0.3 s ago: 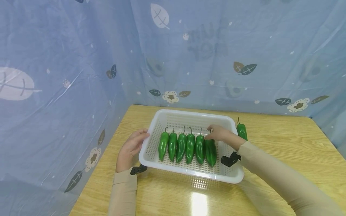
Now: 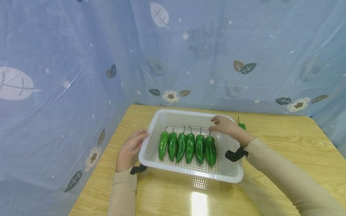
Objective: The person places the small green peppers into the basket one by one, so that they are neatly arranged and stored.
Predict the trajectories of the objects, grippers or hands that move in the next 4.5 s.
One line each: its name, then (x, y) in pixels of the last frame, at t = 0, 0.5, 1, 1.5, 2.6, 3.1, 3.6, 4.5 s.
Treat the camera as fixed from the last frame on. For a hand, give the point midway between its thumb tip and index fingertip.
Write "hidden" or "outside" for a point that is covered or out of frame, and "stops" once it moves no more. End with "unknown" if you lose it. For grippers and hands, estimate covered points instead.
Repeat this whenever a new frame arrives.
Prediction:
green pepper: (242, 127) (242, 127) (242, 127) (242, 127) (243, 135) (243, 134) (244, 132) (248, 119)
right hand: (211, 124) (227, 111) (242, 111) (244, 120) (237, 126) (237, 127) (240, 123) (242, 109)

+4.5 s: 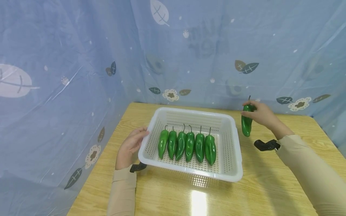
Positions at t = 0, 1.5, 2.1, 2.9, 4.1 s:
green pepper: (247, 121) (219, 140) (220, 149) stops
right hand: (243, 108) (215, 130) (216, 138) (217, 140) (216, 136)

